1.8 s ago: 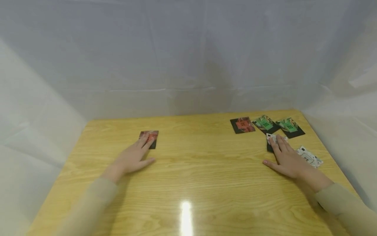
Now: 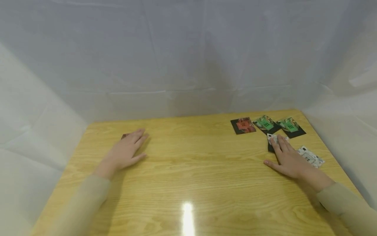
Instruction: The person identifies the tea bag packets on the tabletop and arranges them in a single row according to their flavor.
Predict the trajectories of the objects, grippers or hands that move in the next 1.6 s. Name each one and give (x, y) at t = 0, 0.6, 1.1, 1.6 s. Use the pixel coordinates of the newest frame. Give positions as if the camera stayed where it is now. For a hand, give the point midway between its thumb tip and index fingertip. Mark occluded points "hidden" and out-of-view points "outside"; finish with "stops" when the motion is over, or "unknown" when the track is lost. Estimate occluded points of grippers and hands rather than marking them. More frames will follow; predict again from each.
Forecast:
left hand: (144, 143) (168, 136) (193, 136) (214, 137)

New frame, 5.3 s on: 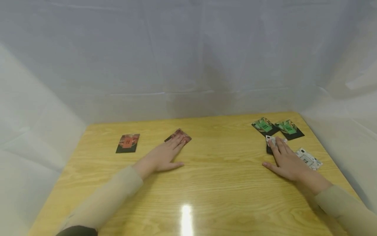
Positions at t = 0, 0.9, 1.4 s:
red tea bag packet: (178, 139) (155, 143) (155, 143)
left hand: (181, 150) (164, 144) (160, 143)

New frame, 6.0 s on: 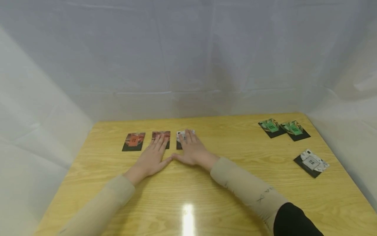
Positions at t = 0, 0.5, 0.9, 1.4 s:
right hand: (171, 142) (186, 138) (205, 135) (237, 136)

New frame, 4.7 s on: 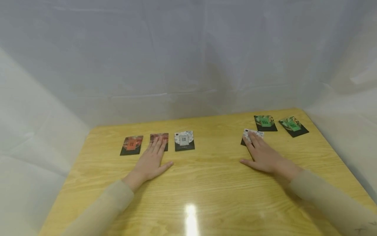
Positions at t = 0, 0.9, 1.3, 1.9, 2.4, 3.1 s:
white tea bag packet: (252, 138) (221, 137) (215, 138) (211, 138) stops
right hand: (235, 146) (208, 148) (202, 149) (198, 149) (197, 147) (219, 132)

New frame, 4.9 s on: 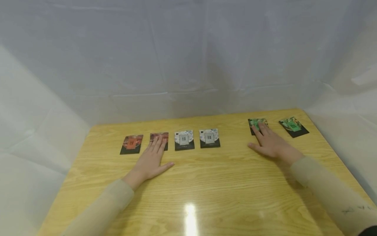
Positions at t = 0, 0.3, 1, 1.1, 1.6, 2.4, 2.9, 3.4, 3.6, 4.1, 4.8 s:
green tea bag packet: (259, 127) (256, 128) (242, 135) (241, 135) (235, 137) stops
right hand: (243, 134) (240, 136) (228, 143) (226, 144) (221, 146) (220, 144) (232, 136) (254, 128) (263, 126) (274, 127) (276, 131)

